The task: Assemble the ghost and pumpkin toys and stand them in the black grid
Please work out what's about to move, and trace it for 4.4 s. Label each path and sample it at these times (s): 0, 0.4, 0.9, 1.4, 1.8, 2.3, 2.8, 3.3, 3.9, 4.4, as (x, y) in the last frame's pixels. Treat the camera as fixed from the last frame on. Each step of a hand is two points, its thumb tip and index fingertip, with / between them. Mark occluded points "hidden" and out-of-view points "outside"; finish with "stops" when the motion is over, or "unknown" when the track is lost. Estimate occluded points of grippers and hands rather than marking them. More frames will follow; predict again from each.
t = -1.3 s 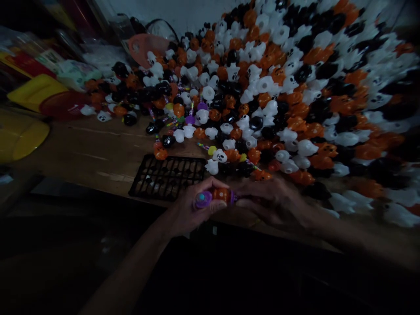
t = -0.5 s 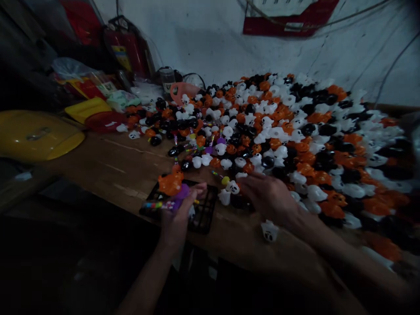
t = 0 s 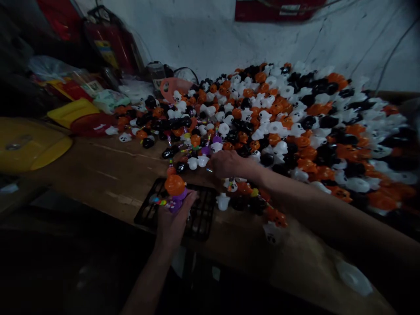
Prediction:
orange pumpkin toy with purple collar: (175, 186) (178, 180) (160, 176) (142, 165) (174, 142) (175, 162) (185, 156) (173, 172) (163, 174) (173, 179)
white ghost toy with purple collar: (171, 206) (195, 211) (180, 208) (167, 197) (186, 160) (188, 178) (204, 185) (198, 199) (197, 206) (210, 211)
white ghost toy with yellow collar: hidden (213, 172) (180, 174) (167, 164) (192, 143) (193, 161) (203, 155) (188, 165) (186, 166) (196, 172)
orange pumpkin toy with red collar: hidden hidden (209, 163) (209, 163) (212, 166) (217, 169) (221, 172) (214, 180) (213, 183) (219, 187)
left hand: (194, 193)/(195, 195) (205, 189)/(208, 184) (189, 187)/(193, 184) (180, 174)/(183, 180) (204, 156)/(199, 157) (206, 170)/(202, 168) (217, 170)/(215, 164) (205, 177)/(206, 169) (208, 182)/(205, 168) (218, 187)/(209, 172)
right hand: (217, 169)/(216, 168) (234, 163)/(228, 166) (214, 197)/(206, 192) (220, 148)/(214, 156) (234, 147)/(231, 144) (219, 165)/(217, 166) (219, 176)/(216, 165) (233, 186)/(224, 174) (232, 193)/(228, 186) (233, 196)/(233, 197)

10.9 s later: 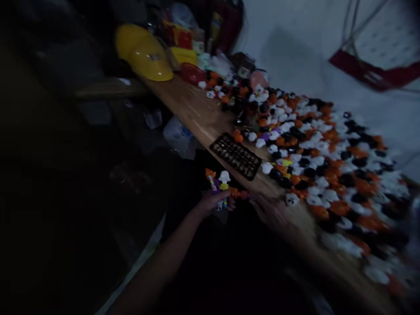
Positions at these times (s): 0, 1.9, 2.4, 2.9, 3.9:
orange pumpkin toy with purple collar: (211, 176) (216, 174) (206, 172) (203, 164) (235, 167)
white ghost toy with purple collar: (219, 201) (219, 190) (212, 184) (209, 179) (236, 181)
white ghost toy with yellow collar: (224, 179) (228, 177) (224, 172) (219, 163) (253, 166)
orange pumpkin toy with red collar: (236, 193) hidden hidden hidden (317, 173)
left hand: (231, 192)/(233, 199) (233, 192)/(229, 189) (226, 185)/(225, 189) (231, 178)/(225, 180) (253, 180)/(250, 181)

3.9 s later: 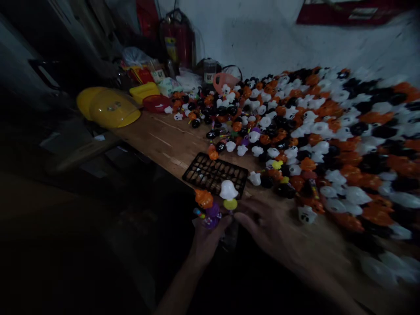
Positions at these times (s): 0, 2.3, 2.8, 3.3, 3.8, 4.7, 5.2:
orange pumpkin toy with purple collar: (205, 201) (170, 172) (172, 167) (174, 168) (181, 161) (179, 166) (180, 166)
white ghost toy with purple collar: (209, 220) (176, 185) (178, 181) (182, 179) (190, 176) (189, 178) (180, 179)
white ghost toy with yellow collar: (228, 192) (216, 155) (208, 159) (204, 165) (203, 160) (200, 166) (198, 164)
black plastic grid tray: (215, 177) (231, 180) (234, 177) stops
left hand: (228, 215)/(231, 212) (187, 174)/(187, 169) (190, 170)/(191, 169) (198, 165)/(197, 153) (205, 167)/(199, 153) (205, 170)/(197, 155) (198, 170)/(193, 162)
right hand: (245, 211)/(242, 213) (209, 169)/(211, 172) (205, 171)/(205, 171) (202, 172)/(199, 168) (204, 173)/(198, 171) (203, 175)/(198, 174) (201, 175)/(203, 170)

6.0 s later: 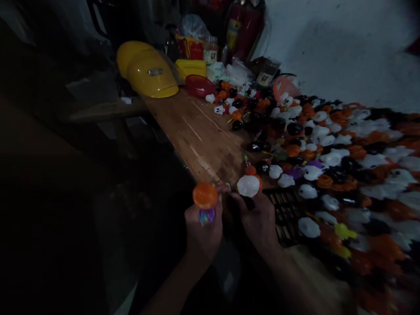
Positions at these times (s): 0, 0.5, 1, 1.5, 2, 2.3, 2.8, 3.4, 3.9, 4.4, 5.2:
orange pumpkin toy with purple collar: (205, 197) (251, 277) (256, 265) (257, 265) (256, 266) (258, 268) (256, 268) (210, 209) (228, 225) (279, 205) (262, 195)
white ghost toy with purple collar: (207, 216) (231, 276) (227, 262) (230, 265) (230, 261) (232, 267) (232, 266) (198, 224) (206, 261) (219, 253) (227, 253)
white ghost toy with yellow collar: (248, 186) (245, 186) (252, 183) stops
black plastic grid tray: (274, 217) (274, 218) (274, 215) (276, 217) (275, 217) (276, 219) (276, 218) (268, 217) (282, 226) stops
left hand: (222, 199)/(224, 190) (240, 247)/(251, 241) (242, 249)/(249, 237) (245, 251)/(249, 239) (249, 257)/(248, 239) (250, 255)/(249, 240) (241, 244)/(247, 237) (227, 216)/(231, 208) (236, 261)/(237, 232) (234, 243)/(241, 229) (234, 237)/(242, 228)
right hand: (236, 195)/(236, 190) (240, 196)/(232, 196) (237, 191)/(234, 195) (235, 188)/(238, 199) (237, 191)/(235, 195) (235, 191)/(240, 202) (236, 190)/(240, 202) (247, 190)/(239, 186) (226, 265)/(216, 249) (265, 228)/(260, 223) (246, 209)/(243, 208)

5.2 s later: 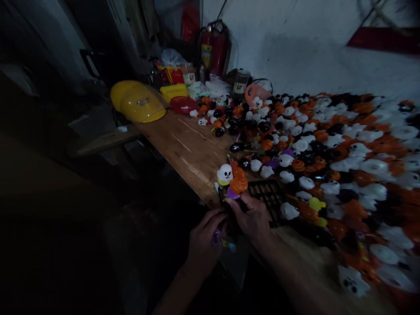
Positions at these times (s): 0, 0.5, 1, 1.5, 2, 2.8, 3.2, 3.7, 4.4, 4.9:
orange pumpkin toy with purple collar: (238, 185) (229, 190) (230, 185) stops
white ghost toy with purple collar: (219, 238) (217, 233) (216, 228) (214, 224) (187, 311) (246, 206) (240, 203) (250, 202) (228, 202) (228, 200)
black plastic grid tray: (257, 205) (264, 206) (263, 209) (262, 210) (259, 219) (259, 204) (256, 201) (255, 204) (259, 203) (255, 198)
left hand: (224, 224)/(229, 216) (223, 224)/(230, 216) (224, 220)/(230, 216) (227, 219)/(227, 216) (212, 288)/(212, 281) (223, 225)/(223, 214) (224, 218)/(226, 206) (227, 218)/(224, 205) (222, 216)/(230, 211) (222, 215)/(226, 209)
right hand: (229, 199)/(228, 199) (226, 200)/(226, 200) (226, 199)/(225, 197) (224, 199)/(224, 204) (222, 268)/(194, 261) (237, 213)/(236, 210) (233, 213)/(233, 211) (237, 213)/(239, 211) (229, 214)/(226, 211) (229, 211)/(229, 215)

